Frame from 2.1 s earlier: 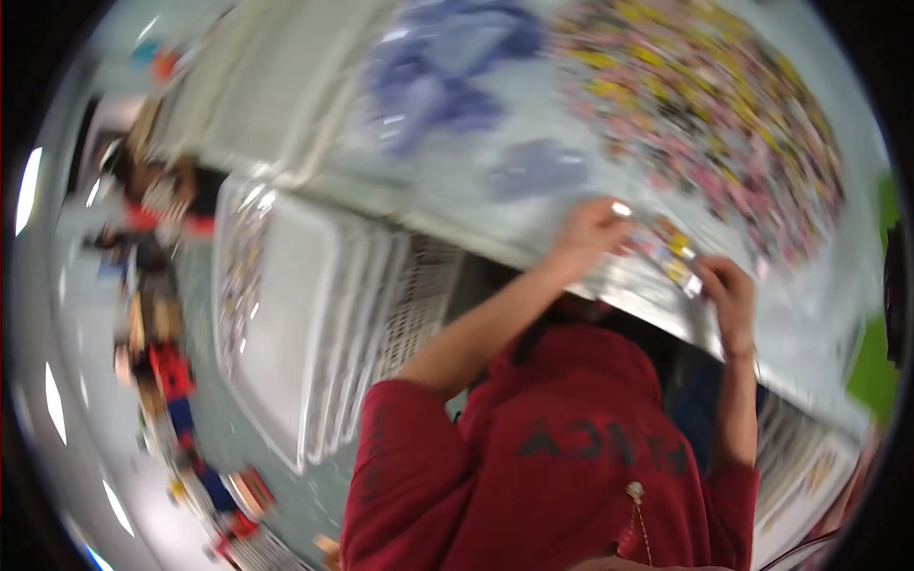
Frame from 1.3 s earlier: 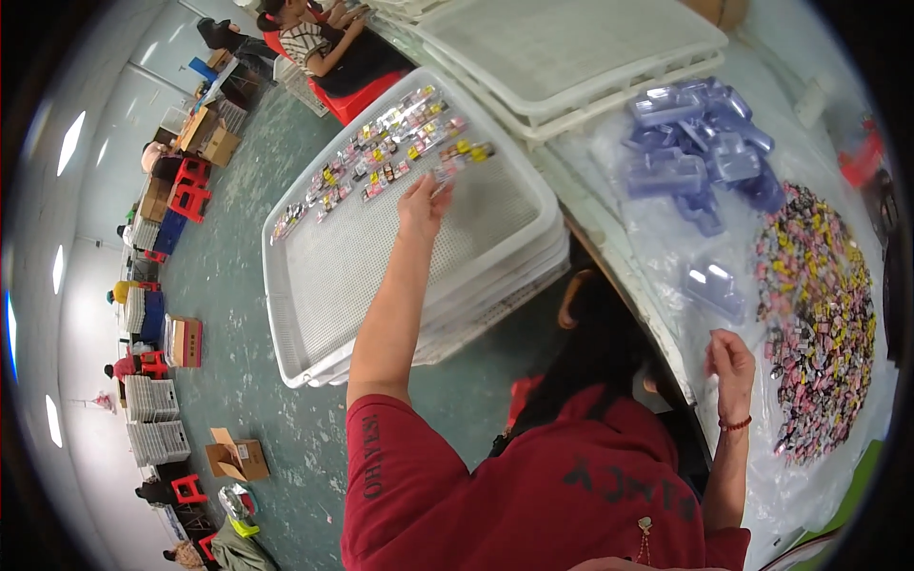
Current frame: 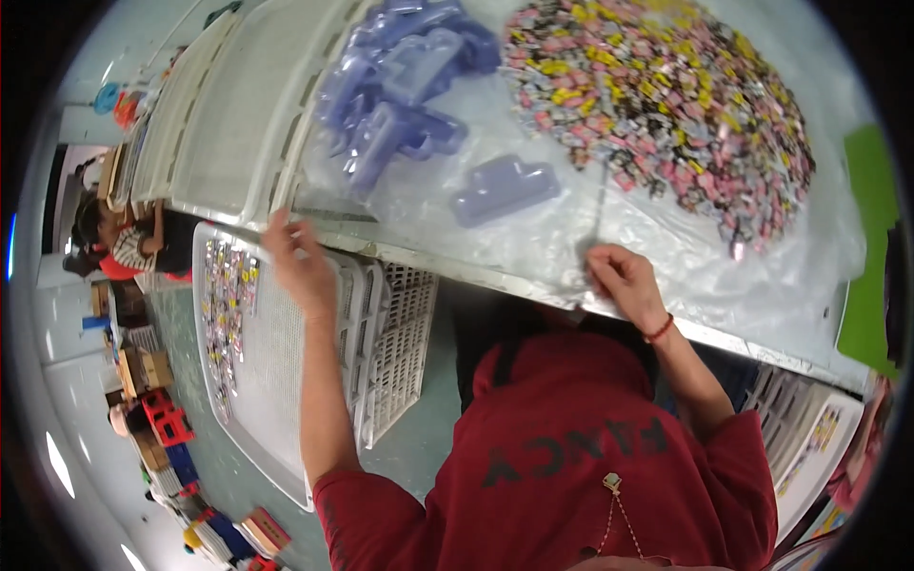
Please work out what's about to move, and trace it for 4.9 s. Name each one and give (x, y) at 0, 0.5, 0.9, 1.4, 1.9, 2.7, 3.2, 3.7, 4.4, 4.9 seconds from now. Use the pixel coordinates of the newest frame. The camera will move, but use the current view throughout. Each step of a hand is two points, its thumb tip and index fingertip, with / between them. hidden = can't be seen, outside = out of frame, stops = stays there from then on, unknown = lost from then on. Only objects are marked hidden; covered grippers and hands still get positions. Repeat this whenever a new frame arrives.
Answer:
clear plastic blister tray: (507, 191) (519, 183) (515, 181) (513, 181) (513, 183) (514, 175) (516, 145) (656, 267) (643, 256) (643, 256)
small black printed piece: hidden hidden hidden hidden hidden hidden (653, 190) (653, 190) (653, 192) (681, 212)
left hand: (315, 229)/(288, 215) (517, 212)/(512, 193) (511, 203)/(506, 197) (511, 202)/(504, 195) (512, 201)/(509, 192) (510, 194)/(512, 187) (501, 157)/(508, 148) (634, 279)/(640, 267) (620, 193)/(634, 179) (659, 206)/(664, 197)
right hand: (591, 261)/(584, 260) (582, 268)/(576, 261) (582, 268)/(576, 261) (579, 270)/(576, 262) (581, 268)/(576, 262) (582, 268)/(579, 260) (583, 267)/(582, 247) (667, 256)/(678, 238) (648, 206)/(654, 191) (667, 222)/(682, 194)

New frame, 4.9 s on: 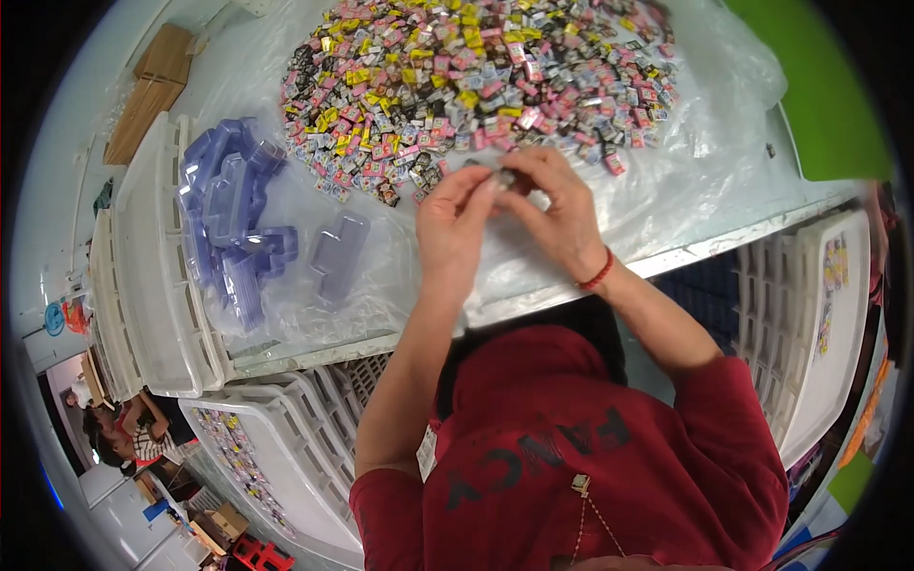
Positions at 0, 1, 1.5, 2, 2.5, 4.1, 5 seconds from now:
small black printed piece: (506, 178) (502, 233) (510, 240) (520, 281) (528, 266) (485, 249) (488, 252)
left hand: (488, 183)/(490, 168) (486, 227)/(485, 205) (499, 245)/(496, 229) (500, 271)/(503, 239) (506, 255)/(515, 222) (464, 266)/(455, 255) (466, 261)/(466, 241)
right hand: (504, 194)/(501, 157) (509, 244)/(499, 199) (518, 254)/(505, 225) (524, 296)/(506, 263) (529, 287)/(518, 253) (495, 258)/(491, 238) (497, 260)/(493, 240)

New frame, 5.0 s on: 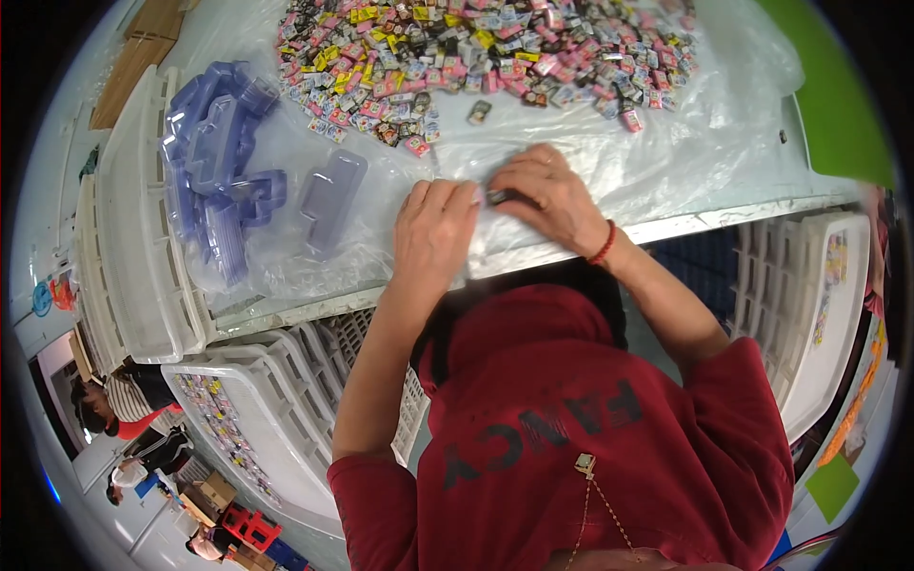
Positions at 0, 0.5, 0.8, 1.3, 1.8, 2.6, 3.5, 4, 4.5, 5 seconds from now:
small pink printed piece: (416, 146) (416, 146) (416, 146) (416, 146) (423, 145) (484, 195) (498, 197) stops
small black printed piece: (480, 111) (480, 111) (480, 111) (480, 111) (480, 111) (480, 111) (484, 108) (487, 109) (528, 147) (539, 191)
small pink printed piece: hidden hidden hidden hidden hidden hidden hidden hidden (415, 127) (419, 180)
left hand: (470, 209)/(471, 188) (463, 209)/(458, 191) (456, 210)/(454, 193) (428, 188)/(423, 175) (426, 156)/(419, 144) (479, 197)/(471, 179) (435, 138)/(431, 124) (418, 97)/(413, 85) (418, 136)/(409, 120) (430, 193)/(414, 166)
right hand: (503, 210)/(500, 188) (501, 207)/(497, 189) (499, 207)/(493, 192) (491, 184)/(486, 171) (456, 136)/(449, 125) (527, 178)/(523, 158) (491, 120)/(491, 105) (500, 128)/(490, 117) (531, 156)/(525, 135) (545, 196)/(538, 176)

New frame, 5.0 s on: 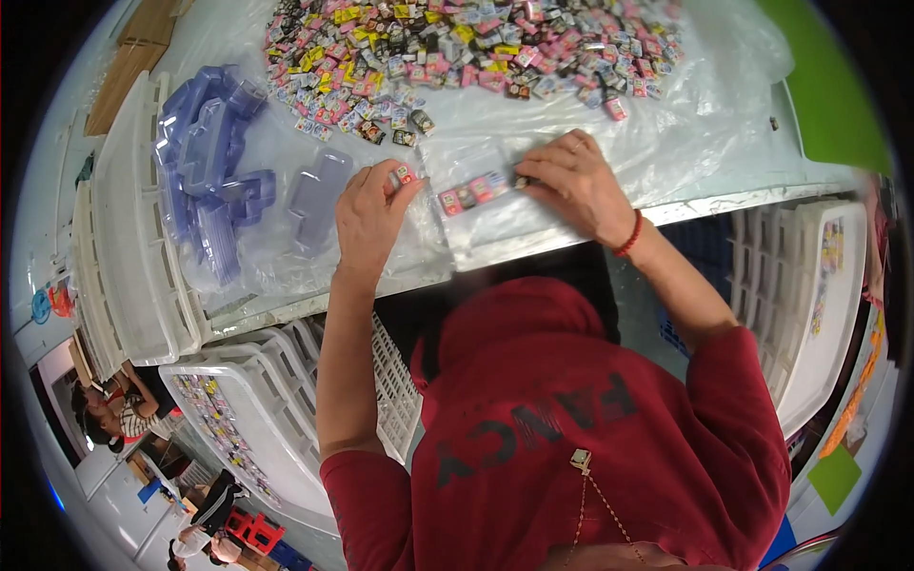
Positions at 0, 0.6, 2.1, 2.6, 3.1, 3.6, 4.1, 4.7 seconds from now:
small black printed piece: (521, 181) (500, 171) hidden hidden hidden hidden hidden hidden
small pink printed piece: (403, 176) (405, 171) hidden (527, 170) stops
small yellow printed piece: hidden hidden hidden outside (553, 40) hidden hidden (545, 169)
left hand: (415, 188)/(398, 162) (410, 185)/(394, 161) (502, 208)/(502, 151) (510, 219)/(513, 164) (509, 206)/(503, 149) unknown
right hand: (529, 187)/(521, 167) (513, 185)/(506, 173) (519, 169)/(526, 163) outside (551, 50)/(544, 30) (533, 167)/(540, 160) (536, 182)/(536, 163) (610, 118)/(614, 103)

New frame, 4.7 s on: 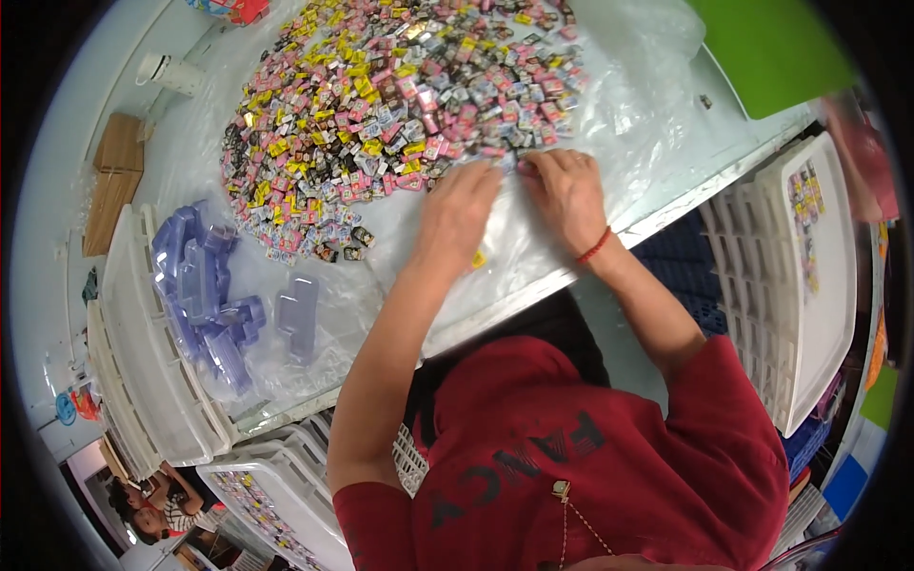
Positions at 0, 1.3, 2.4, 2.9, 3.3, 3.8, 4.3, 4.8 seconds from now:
small pale blue printed piece: (503, 164) (386, 275) (418, 260) (421, 257) (420, 259) (421, 261) (422, 263) hidden
small pink printed piece: hidden (501, 185) (511, 179) (427, 260) stops
small black printed piece: hidden hidden hidden hidden hidden hidden (511, 160) (441, 242)
left hand: (488, 197)/(490, 178) (394, 285)/(378, 266) (426, 278)/(418, 270) (424, 276)/(418, 267) (423, 278)/(417, 270) (435, 288)/(414, 265) (458, 297)/(412, 247) (455, 296)/(423, 251)
right hand: (532, 174)/(531, 159) (510, 190)/(508, 169) (531, 185)/(517, 168) (440, 254)/(437, 248) (448, 269)/(433, 255) (509, 195)/(501, 177) (516, 172)/(509, 153) (459, 254)/(448, 241)

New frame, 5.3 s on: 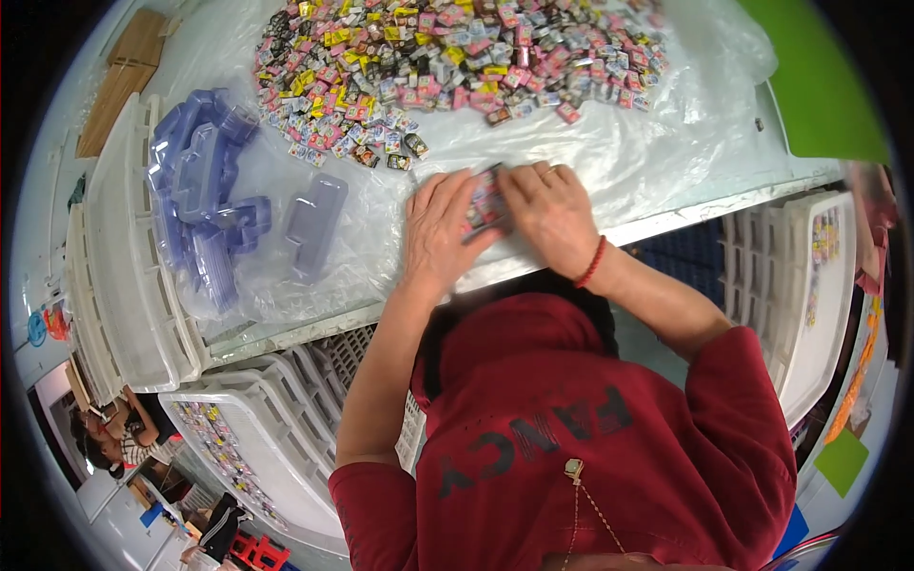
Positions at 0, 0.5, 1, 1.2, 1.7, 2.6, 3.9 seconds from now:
clear plastic blister tray: (490, 210) (490, 210) (490, 210) (490, 210) (499, 202) (322, 288) (236, 415)
small black printed piece: hidden hidden hidden hidden (468, 220) (331, 275) (252, 415)
small pink printed piece: hidden hidden hidden hidden (454, 226) (322, 285) (256, 421)
small pink printed piece: hidden hidden hidden hidden (484, 212) (332, 277) (247, 410)
small pale blue printed piece: hidden hidden hidden hidden (497, 205) (340, 271) (243, 405)
small black printed piece: hidden hidden hidden hidden (512, 198) (339, 274) (238, 402)
small pink printed piece: hidden hidden hidden hidden (525, 191) (352, 262) (234, 393)
small yellow printed piece: hidden hidden hidden hidden (538, 185) (360, 256) (229, 388)
small pale blue printed piece: hidden hidden hidden hidden (469, 192) (318, 244) hidden
small pink printed piece: (482, 180) (482, 180) (484, 181) (484, 182) (486, 183) (310, 259) hidden
small black printed piece: (497, 171) (501, 171) (499, 174) (498, 175) (497, 178) (337, 223) hidden
left hand: (491, 235)/(477, 179) (494, 230)/(473, 176) (496, 232)/(475, 179) (494, 233)/(473, 178) (419, 221)/(412, 210) (302, 300)/(308, 276) (250, 433)/(252, 428)
right hand: (522, 201)/(505, 172) (506, 182)/(494, 160) (512, 192)/(500, 174) (518, 185)/(506, 168) (557, 176)/(552, 168) (410, 196)/(404, 199) (382, 233)/(379, 233)

